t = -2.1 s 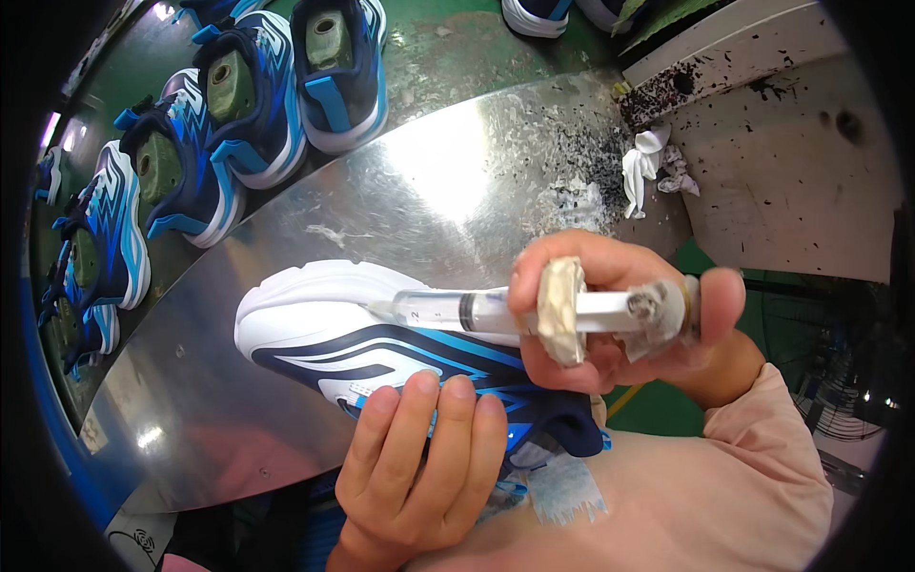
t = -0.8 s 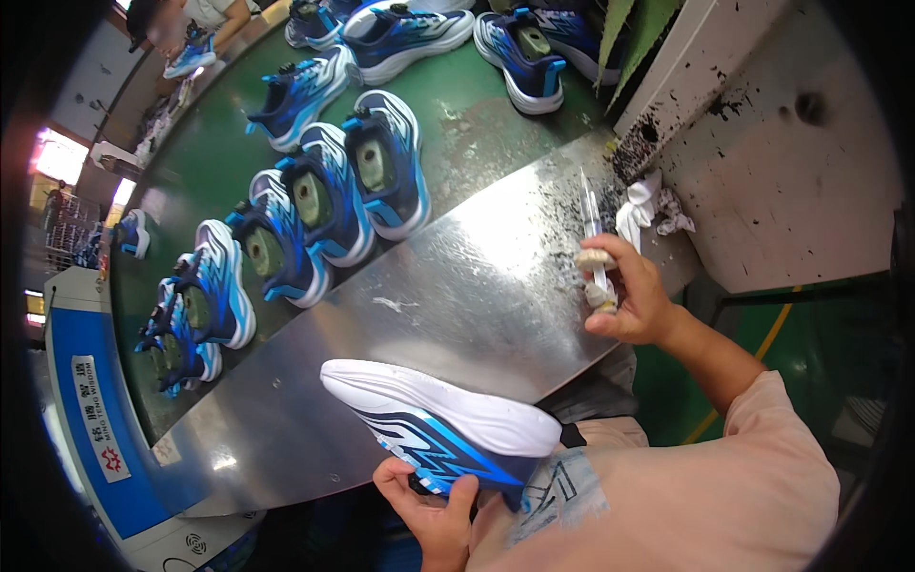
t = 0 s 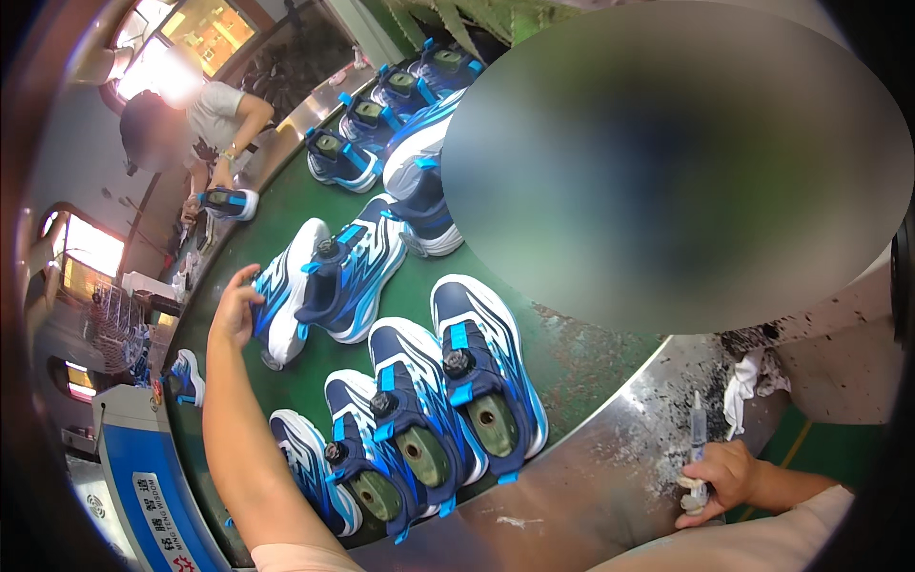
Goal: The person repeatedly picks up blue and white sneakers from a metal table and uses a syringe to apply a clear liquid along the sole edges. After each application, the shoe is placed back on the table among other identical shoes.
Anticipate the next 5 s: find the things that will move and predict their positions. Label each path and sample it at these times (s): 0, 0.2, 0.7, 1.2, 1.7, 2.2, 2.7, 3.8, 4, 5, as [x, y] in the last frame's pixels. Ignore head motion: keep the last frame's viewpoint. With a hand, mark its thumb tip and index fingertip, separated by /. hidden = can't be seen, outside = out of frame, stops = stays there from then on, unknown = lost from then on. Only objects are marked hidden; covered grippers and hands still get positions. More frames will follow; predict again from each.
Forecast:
clear syringe with taped grip: [698, 450] [702, 455] [683, 486] [751, 504] [719, 490] outside outside outside outside outside
blue and white sneaker: [286, 293] [295, 275] stops
blue and white sneaker: [366, 455] [366, 455] [366, 455] [462, 569] [539, 567] outside outside outside outside outside
left hand: [259, 301]/[262, 267] [267, 275]/[270, 247] [515, 428]/[439, 396] outside outside outside outside outside outside outside
right hand: [674, 520]/[689, 472] [675, 528]/[692, 475] [673, 516]/[682, 469] [771, 521]/[740, 481] [714, 518]/[713, 463] outside outside unknown

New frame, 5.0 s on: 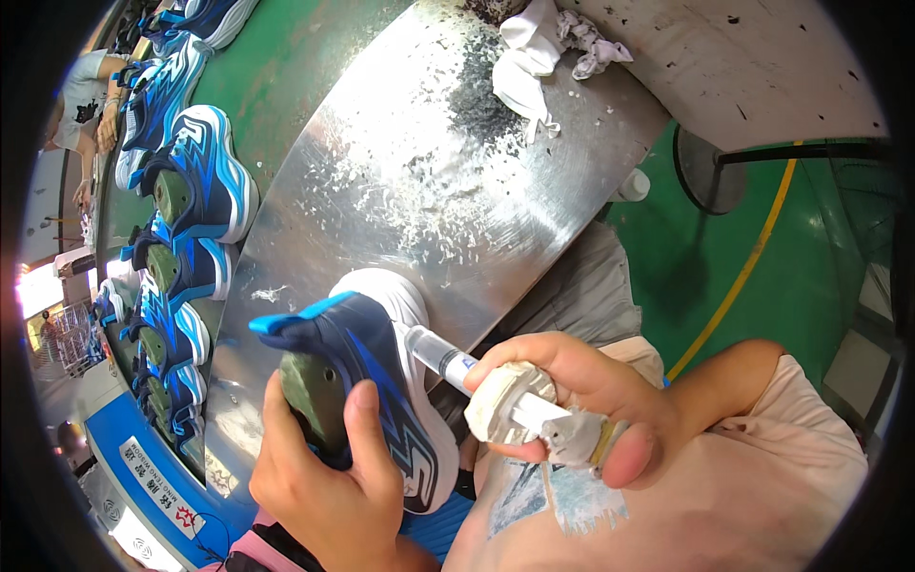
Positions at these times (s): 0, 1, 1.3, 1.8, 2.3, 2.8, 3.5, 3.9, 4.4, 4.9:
clear syringe with taped grip: [493, 393] [240, 468] [278, 499] [416, 502] [490, 397] [482, 433] [501, 198] [464, 189] [496, 232] [365, 277]
blue and white sneaker: [365, 386] [367, 445] [398, 436] [392, 433] [347, 391] [314, 362] [283, 2] [263, 16] stops
blue and white sneaker: [203, 179] [203, 179] [203, 179] [203, 179] [203, 179] [203, 179] [203, 179] [194, 159] [291, 411] [332, 414]
left hand: [352, 389]/[305, 385] [365, 493]/[357, 504] [403, 493]/[385, 507] [397, 480]/[356, 500] [320, 445]/[271, 433] [293, 413]/[231, 339] outside [194, 164]/[153, 163] [383, 524]/[279, 474] [363, 479]/[358, 470]
right hand: [635, 475]/[465, 371] [138, 429]/[285, 447] [176, 547]/[340, 453] unknown

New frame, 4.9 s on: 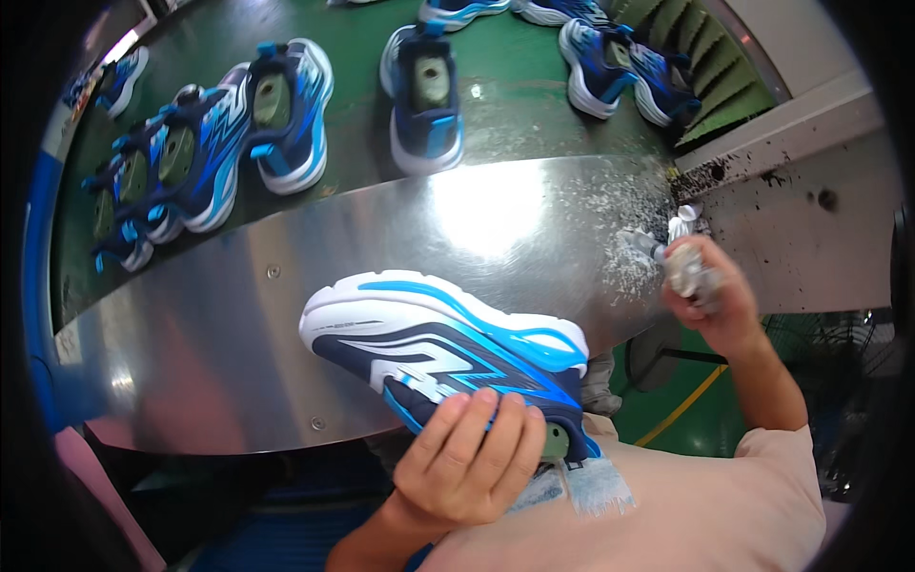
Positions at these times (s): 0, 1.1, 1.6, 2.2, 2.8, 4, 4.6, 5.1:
clear syringe with taped grip: [678, 266] [402, 309] [583, 364] [658, 370] [669, 322] [617, 275] [601, 362] [702, 365]
blue and white sneaker: [446, 365] [449, 355] [440, 369] [451, 374] [497, 323] [508, 336] [462, 416] [461, 417]
left hand: [511, 434]/[529, 417] [521, 456]/[529, 434] [513, 450]/[520, 436] [501, 445]/[494, 408] [503, 378]/[540, 275] [581, 422]/[592, 349] [497, 479]/[504, 481] [471, 456]/[466, 467]
right hand: [722, 261]/[667, 256] [548, 198]/[439, 300] [762, 356]/[553, 349] [767, 356]/[631, 369] [721, 320]/[628, 328] [672, 238]/[629, 256] [751, 280]/[579, 362] [819, 352]/[684, 354]

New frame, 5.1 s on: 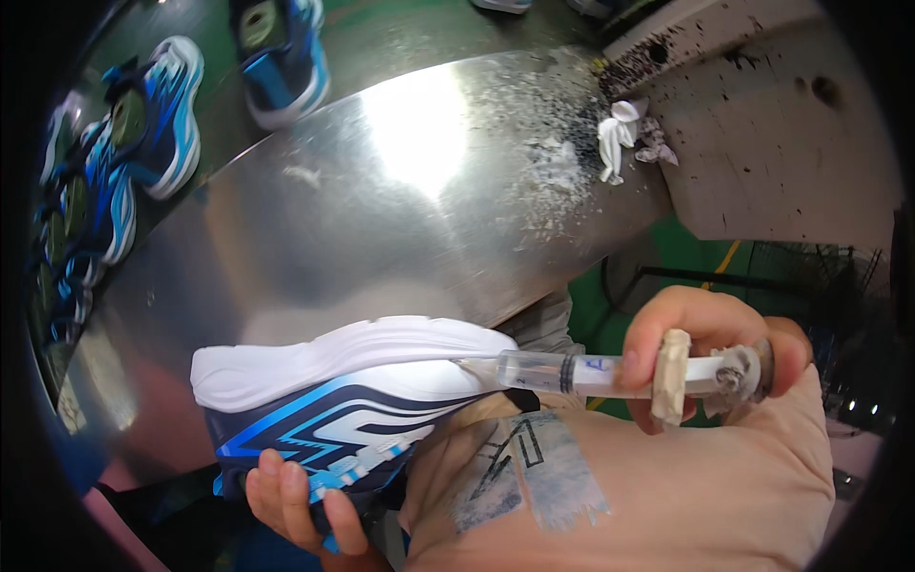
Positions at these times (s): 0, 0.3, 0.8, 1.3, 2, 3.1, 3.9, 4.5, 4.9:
clear syringe with taped grip: [622, 375] [649, 313] [583, 339] [623, 311] [634, 186] [562, 171] [81, 415] [444, 437] [536, 338]
blue and white sneaker: [350, 412] [344, 371] [367, 301] [316, 233] outside stops
blue and white sneaker: [282, 57] [282, 57] [282, 57] [282, 57] [282, 57] [298, 355] [314, 369] [303, 372] [306, 378]
left hand: [358, 460]/[322, 487] [343, 428]/[305, 446] [334, 346]/[286, 268] [301, 264]/[238, 162] outside [346, 449]/[343, 440] [358, 494]/[363, 478] [360, 459]/[352, 460] [334, 451]/[315, 435]
right hand: [839, 359]/[591, 352] [778, 289]/[607, 304] [708, 432]/[555, 338] [679, 455]/[628, 297] [664, 271]/[616, 181] [797, 118]/[567, 148] unknown

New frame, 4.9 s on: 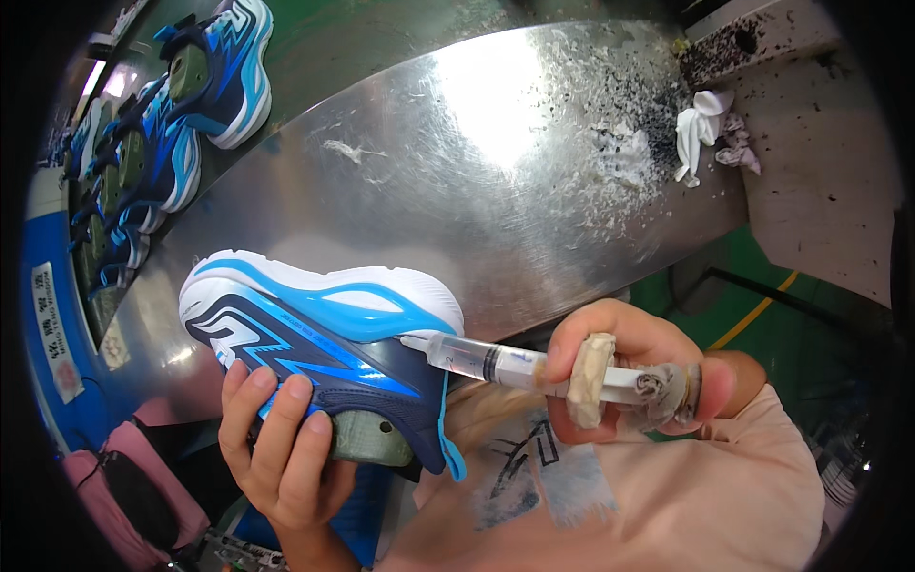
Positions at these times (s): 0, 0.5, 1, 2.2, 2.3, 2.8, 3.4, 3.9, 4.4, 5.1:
clear syringe with taped grip: [555, 373] [601, 319] [626, 349] [340, 471] [413, 492] [675, 359] [604, 370] [696, 232] [700, 228] [643, 247]
blue and white sneaker: [326, 357] [375, 287] [441, 314] [379, 400] [388, 401] [363, 364] [374, 263] outside stops
blue and white sneaker: [219, 74] [219, 74] [219, 74] [219, 74] [219, 74] [219, 74] [219, 74] [219, 74] [219, 74] [264, 294]
left hand: [342, 430]/[321, 417] [353, 371]/[313, 260] [375, 289]/[320, 230] [395, 460]/[367, 477] [396, 455]/[366, 477] [362, 415]/[293, 435] [319, 335]/[242, 230] outside outside [360, 426]/[268, 358]
right hand: [759, 369]/[511, 361] [728, 328]/[539, 315] [715, 420]/[572, 313] outside/[394, 412] unknown

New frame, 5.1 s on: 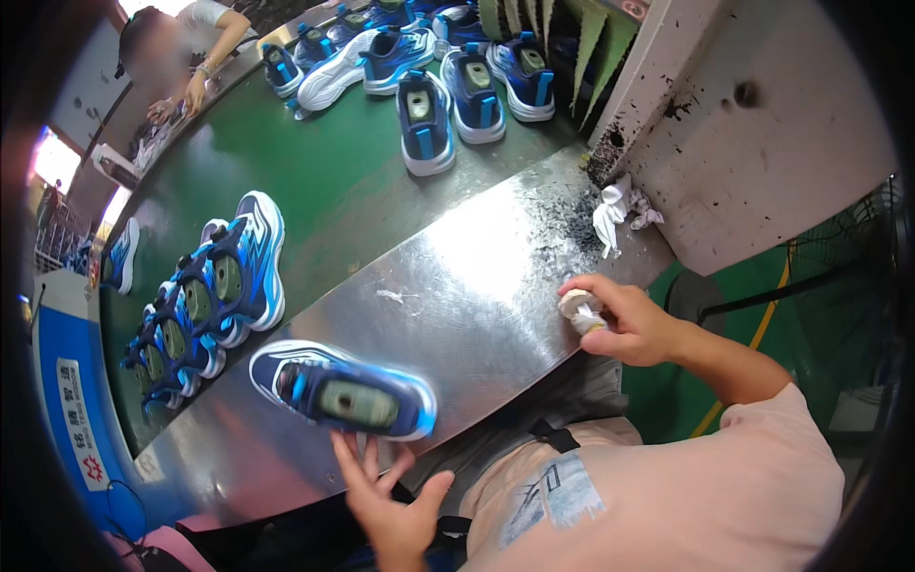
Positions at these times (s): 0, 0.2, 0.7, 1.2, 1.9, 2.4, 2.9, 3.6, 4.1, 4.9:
clear syringe with taped grip: [580, 309] [589, 272] [380, 356] [256, 425] [308, 437] [440, 450] [526, 390] [562, 351] [548, 421] [352, 424]
blue and white sneaker: [343, 390] [354, 392] [364, 442] [377, 442] [362, 441] [376, 445] [395, 426] [447, 375] [469, 382] [369, 469]
left hand: [423, 471]/[344, 440] [374, 456]/[292, 370] [430, 482]/[435, 468] [441, 497]/[442, 473] [430, 500]/[432, 475] [433, 486]/[437, 472] [421, 473]/[406, 450] [419, 389]/[380, 340] [428, 342]/[392, 337] [408, 503]/[406, 497]
right hand: [583, 333]/[566, 283] [593, 289]/[575, 260] [412, 191]/[348, 339] [190, 320]/[256, 424] [241, 442]/[342, 415] [504, 455]/[448, 432] [622, 335]/[513, 396] [642, 341]/[528, 362] [605, 487]/[533, 410] [322, 338]/[375, 432]

